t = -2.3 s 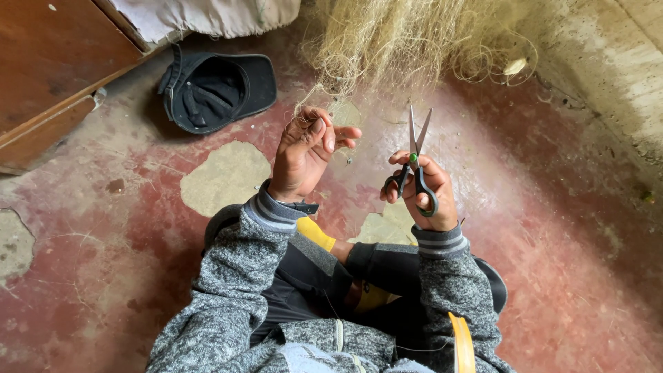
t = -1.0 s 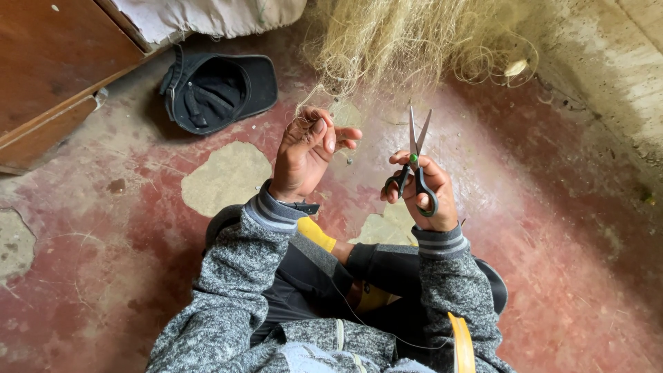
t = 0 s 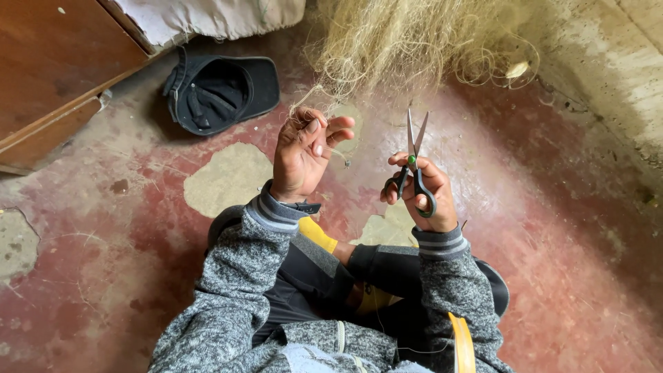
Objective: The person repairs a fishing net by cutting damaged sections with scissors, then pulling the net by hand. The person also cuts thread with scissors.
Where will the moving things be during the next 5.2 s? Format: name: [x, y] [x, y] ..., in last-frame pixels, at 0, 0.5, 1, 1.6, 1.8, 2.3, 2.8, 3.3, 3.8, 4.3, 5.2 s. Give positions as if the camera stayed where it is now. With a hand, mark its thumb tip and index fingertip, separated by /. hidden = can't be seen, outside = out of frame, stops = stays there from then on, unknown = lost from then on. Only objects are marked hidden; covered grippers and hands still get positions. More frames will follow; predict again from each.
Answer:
black-handled scissors: [411, 163] [411, 163] [406, 165] [423, 163] [408, 158] [378, 205] stops
orange netting needle: [462, 343] [462, 343] [462, 343] [462, 343] [462, 343] [462, 343] [409, 149] [369, 102] [485, 73] [477, 87] [477, 147]
pale yellow fishing net: [401, 39] [403, 40] [398, 41] [404, 42] [406, 42] [389, 38] [368, 43] [318, 49] [335, 46] [350, 46] [363, 47]
left hand: [315, 121]/[322, 123] [312, 120]/[321, 122] [306, 122]/[315, 123] [311, 120]/[320, 121] [307, 118]/[316, 119] [294, 119]/[303, 119] [288, 120]/[295, 100] [300, 152]/[313, 135] [287, 133]/[295, 137] [283, 130]/[292, 136] [276, 113]/[284, 121]
right hand: [418, 204]/[402, 163] [417, 204]/[402, 162] [414, 207]/[397, 164] [416, 200]/[412, 158] [393, 184]/[409, 156] [397, 203]/[407, 169] [382, 178]/[377, 169] [329, 109]/[322, 108] [452, 91]/[448, 74] [455, 99]/[454, 87] [478, 148]/[459, 151]

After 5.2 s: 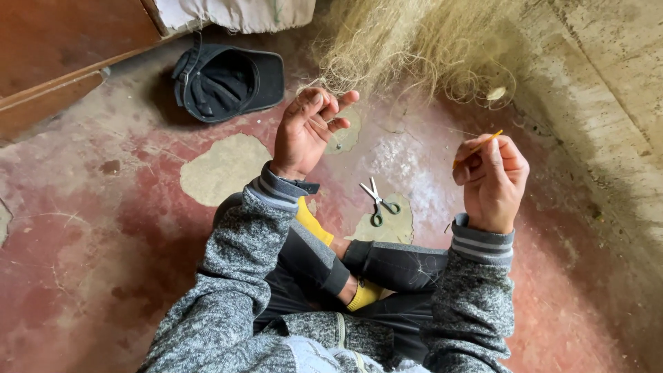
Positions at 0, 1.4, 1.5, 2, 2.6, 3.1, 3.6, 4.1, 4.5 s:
orange netting needle: [478, 148] [509, 151] [497, 152] [390, 105] [378, 97] [383, 102] [319, 230] [375, 196] [416, 172]
pale yellow fishing net: [407, 44] [405, 49] [407, 49] [412, 50] [409, 44] [409, 42] [418, 48] [424, 52] [425, 51]
left hand: [318, 96]/[325, 104] [322, 104]/[328, 114] [323, 104]/[329, 115] [318, 103]/[324, 113] [323, 104]/[327, 115] [337, 115]/[340, 119] [350, 115]/[356, 122] [350, 120]/[353, 121] [323, 104]/[332, 113]
right hand: [494, 141]/[476, 143] [513, 154]/[508, 148] [497, 154]/[493, 148] [400, 108]/[391, 102] [388, 101]/[383, 92] [384, 97]/[386, 93] [321, 222]/[295, 210] [293, 191]/[272, 180] [426, 170]/[421, 153]

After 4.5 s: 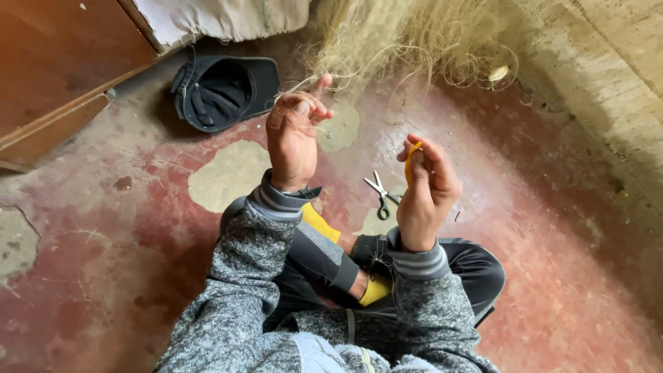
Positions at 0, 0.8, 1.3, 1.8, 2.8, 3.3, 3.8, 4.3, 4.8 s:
orange netting needle: [411, 161] [388, 158] [320, 189] [390, 149] [389, 152] [387, 136] [396, 136] [395, 193] [412, 163]
pale yellow fishing net: [398, 38] [404, 43] [410, 46] [413, 46] [417, 49] [413, 46] [409, 42] [406, 43] [403, 48]
left hand: [304, 102]/[314, 110] [297, 106]/[302, 114] [330, 116]/[334, 123] [350, 130]/[357, 139] [350, 135]/[353, 143] [352, 140]/[356, 147] [353, 131]/[358, 131] [344, 123]/[350, 126] [354, 122]/[354, 119]
right hand: [412, 157]/[405, 141] [391, 154]/[383, 141] [335, 192]/[316, 180] [396, 156]/[399, 148] [398, 158]/[396, 145] [396, 139]/[401, 126] [392, 132]/[388, 124] [396, 209]/[395, 206] [391, 162]/[391, 140]

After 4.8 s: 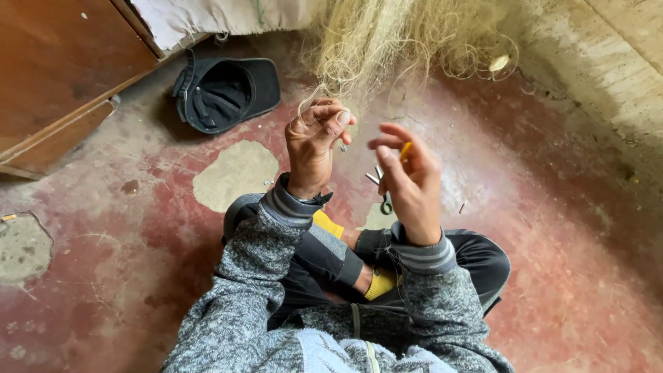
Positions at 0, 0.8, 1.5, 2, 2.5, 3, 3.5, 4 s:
orange netting needle: [405, 152] [390, 177] [391, 123] [399, 120] [396, 117] [398, 136] [420, 201] [413, 216]
pale yellow fishing net: [392, 37] [394, 42] [391, 38] [392, 39] [394, 41] [394, 39] [398, 39] [408, 39]
left hand: [346, 114]/[346, 111] [343, 110]/[350, 112] [339, 111]/[337, 108] [344, 111]/[345, 101] [374, 97]/[375, 93] [362, 88]/[366, 89] [366, 93]/[366, 94] [379, 100]/[377, 104]
right hand: [384, 151]/[384, 130] [371, 172]/[364, 169] [367, 114]/[364, 105] [374, 110]/[370, 107] [382, 104]/[377, 100] [381, 140]/[375, 133] [390, 195]/[382, 171] [386, 204]/[375, 195]

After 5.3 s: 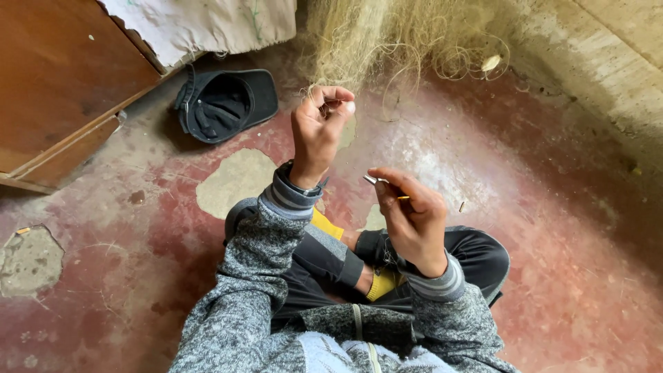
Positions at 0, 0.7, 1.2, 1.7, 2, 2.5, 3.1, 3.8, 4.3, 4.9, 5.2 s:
orange netting needle: [403, 198] [386, 197] [401, 191] [412, 187] [423, 142] [401, 104] [347, 80] [331, 76] [348, 52] [337, 79] [342, 78]
pale yellow fishing net: [381, 36] [378, 37] [388, 33] [391, 35] [380, 29] [355, 28] [339, 22] [327, 23] [326, 25] [328, 22] [323, 23]
left hand: [350, 106]/[352, 99] [341, 103]/[346, 99] [352, 92]/[354, 88] [347, 99]/[348, 94] [327, 91]/[336, 93] [324, 80]/[328, 80] [323, 82]/[322, 80] [321, 85]/[321, 86] [322, 86]/[326, 88] [321, 89]/[321, 93] [319, 89]/[320, 90]
right hand: [379, 186]/[369, 175] [369, 182]/[357, 174] [383, 178]/[370, 171] [390, 177]/[387, 152] [419, 147]/[396, 133] [404, 112]/[399, 101] [352, 77]/[347, 76] [336, 73]/[335, 67] [352, 46]/[353, 42] [344, 75]/[335, 74] [341, 77]/[333, 77]

